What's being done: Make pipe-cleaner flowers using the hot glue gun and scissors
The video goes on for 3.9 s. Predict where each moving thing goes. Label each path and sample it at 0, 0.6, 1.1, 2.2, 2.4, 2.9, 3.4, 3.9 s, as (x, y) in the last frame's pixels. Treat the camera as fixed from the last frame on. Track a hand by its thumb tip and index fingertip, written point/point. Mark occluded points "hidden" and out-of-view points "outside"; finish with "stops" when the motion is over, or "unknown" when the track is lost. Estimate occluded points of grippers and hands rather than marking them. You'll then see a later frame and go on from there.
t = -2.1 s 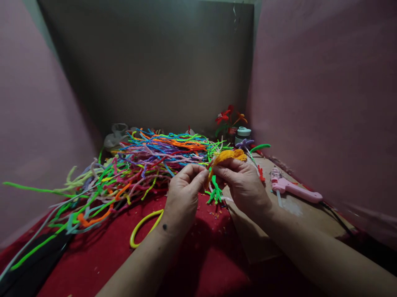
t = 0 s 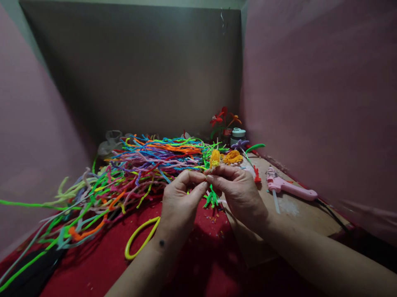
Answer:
thin wire flower stem: (205, 180) (207, 189) (198, 179) (189, 176) (190, 176) (192, 179) (199, 179) (200, 180)
yellow-orange pipe-cleaner petal: (215, 159) (218, 162) (199, 152) (190, 150) (191, 150) (186, 151) (196, 154) (200, 154)
yellow-orange pipe-cleaner petal: hidden hidden hidden (225, 162) (225, 161) (222, 151) (217, 160) (216, 161)
left hand: (210, 182)/(207, 185) (216, 185)/(219, 189) (206, 177)/(207, 176) (199, 171)/(199, 173) (198, 172)/(199, 174) (196, 172)/(196, 170) (206, 176)/(205, 174) (208, 177)/(210, 177)
right hand: (208, 178)/(209, 175) (210, 181)/(211, 184) (219, 172)/(211, 165) (226, 171)/(229, 171) (227, 171)/(231, 171) (221, 163)/(219, 155) (209, 176)/(208, 158) (218, 166)/(219, 169)

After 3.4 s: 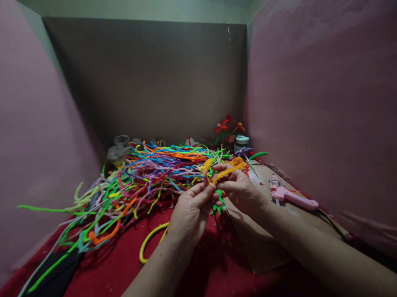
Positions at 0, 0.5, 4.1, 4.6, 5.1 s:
thin wire flower stem: (210, 190) (210, 190) (186, 174) stops
yellow-orange pipe-cleaner petal: (207, 166) (210, 166) (184, 156) (184, 156) (180, 156)
yellow-orange pipe-cleaner petal: (226, 172) (225, 173) (195, 163) stops
pink hot glue gun: (287, 195) (287, 195) (218, 186) (219, 184) (246, 187)
left hand: (217, 187)/(215, 185) (218, 188)/(219, 187) (190, 177)/(194, 179) (190, 178)/(194, 180) (189, 177)/(191, 178)
right hand: (220, 187)/(218, 170) (227, 177)/(227, 180) (219, 188)/(208, 180) (222, 187)/(212, 173) (256, 192)/(252, 170)

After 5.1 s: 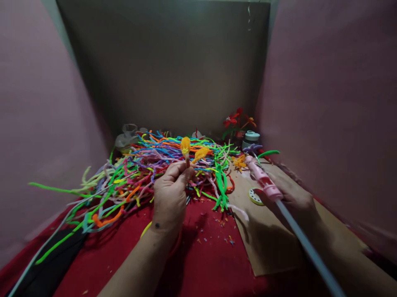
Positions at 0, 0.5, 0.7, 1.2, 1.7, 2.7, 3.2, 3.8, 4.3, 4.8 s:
thin wire flower stem: (188, 167) (191, 167) (195, 175) (210, 180) (206, 181) (210, 188) (211, 188) (213, 179) (216, 181) (216, 196)
yellow-orange pipe-cleaner petal: (185, 146) (187, 147) (190, 149) (204, 154) (205, 155) (212, 160) stops
yellow-orange pipe-cleaner petal: (201, 153) (204, 154) (209, 157) (227, 163) (235, 159) (225, 162) (227, 162) (227, 163) (232, 163) (231, 162)
left hand: (194, 169)/(195, 171) (198, 168)/(196, 164) (203, 170)/(200, 167) (218, 178)/(217, 174) (216, 178)/(217, 175) (219, 183)/(221, 181) (223, 185)/(223, 184) (217, 184)/(219, 190) (217, 187)/(223, 193) (224, 194)/(232, 190)
right hand: (264, 192)/(263, 167) (296, 196)/(285, 173) (293, 188)/(281, 176) (217, 176)/(216, 175) (221, 174)/(221, 176) (217, 178)/(215, 176) (219, 178)/(217, 178) (216, 182)/(210, 179) (216, 183)/(214, 181) (220, 186)/(220, 184)

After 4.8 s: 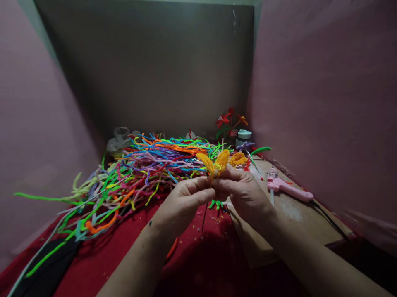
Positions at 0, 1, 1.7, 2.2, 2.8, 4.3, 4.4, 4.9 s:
thin wire flower stem: (208, 194) (198, 182) (199, 184) (198, 183) (199, 184) (205, 185) (205, 186) (204, 183)
yellow-orange pipe-cleaner petal: (205, 161) (184, 154) (186, 154) (185, 154) (186, 156) (193, 159) stops
yellow-orange pipe-cleaner petal: (222, 160) (196, 151) (199, 152) (198, 154) (199, 154) (206, 156) stops
yellow-orange pipe-cleaner petal: hidden (236, 159) (238, 160) (238, 150) (233, 154) (221, 169) (221, 169) (218, 169)
left hand: (216, 191)/(224, 188) (205, 176)/(207, 179) (205, 176)/(209, 179) (205, 176)/(209, 180) (207, 177)/(209, 182) (214, 180)/(216, 187) (215, 181)/(217, 188) (211, 180)/(214, 185)
right hand: (213, 184)/(212, 182) (235, 157)/(234, 156) (234, 153)/(235, 151) (238, 155)/(239, 153) (235, 158)/(237, 156) (281, 187)/(274, 177) (290, 191)/(283, 180) (287, 190)/(276, 173)

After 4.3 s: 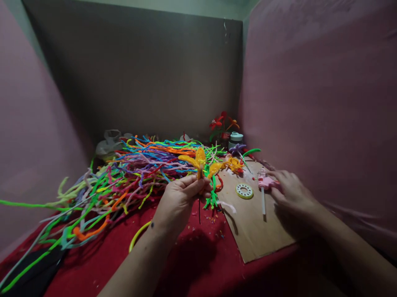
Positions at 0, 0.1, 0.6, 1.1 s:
thin wire flower stem: (200, 185) (199, 185) (198, 183) (186, 173)
yellow-orange pipe-cleaner petal: (188, 160) (187, 160) (186, 160) (168, 157)
yellow-orange pipe-cleaner petal: (200, 157) (200, 156) (198, 156) (179, 147)
yellow-orange pipe-cleaner petal: (215, 168) (215, 169) (212, 169) (198, 156)
left hand: (208, 180)/(210, 186) (209, 180)/(211, 187) (205, 179)/(208, 184) (191, 171)/(193, 173)
right hand: (270, 185)/(264, 176) (279, 189)/(272, 179) (276, 188)/(265, 172) (243, 157)/(243, 164)

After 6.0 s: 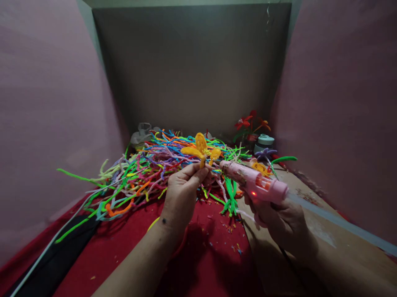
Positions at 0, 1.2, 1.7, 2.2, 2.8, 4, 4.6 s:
thin wire flower stem: (202, 167) (201, 167) (203, 172) (208, 174) (214, 179) (220, 189) (219, 190)
yellow-orange pipe-cleaner petal: (192, 152) (188, 150) (191, 149) (191, 151) (196, 154) (214, 160) (215, 162)
yellow-orange pipe-cleaner petal: (201, 143) (197, 142) (199, 142) (204, 144) (210, 148) (223, 157) (223, 156)
yellow-orange pipe-cleaner petal: (215, 155) (212, 153) (214, 154) (225, 157) (241, 159) (236, 163) (237, 161)
pink hot glue gun: (258, 186) (264, 184) (308, 207) (319, 210) stops
left hand: (210, 168)/(211, 170) (206, 167)/(208, 168) (210, 169)/(212, 170) (215, 171)/(217, 173) (220, 175)/(223, 176) (231, 185)/(230, 200) (230, 185)/(227, 200)
right hand: (252, 198)/(239, 191) (261, 202)/(255, 190) (315, 213)/(304, 202) (266, 195)/(256, 192) (229, 171)/(232, 175) (227, 179)/(224, 176) (226, 179)/(223, 180)

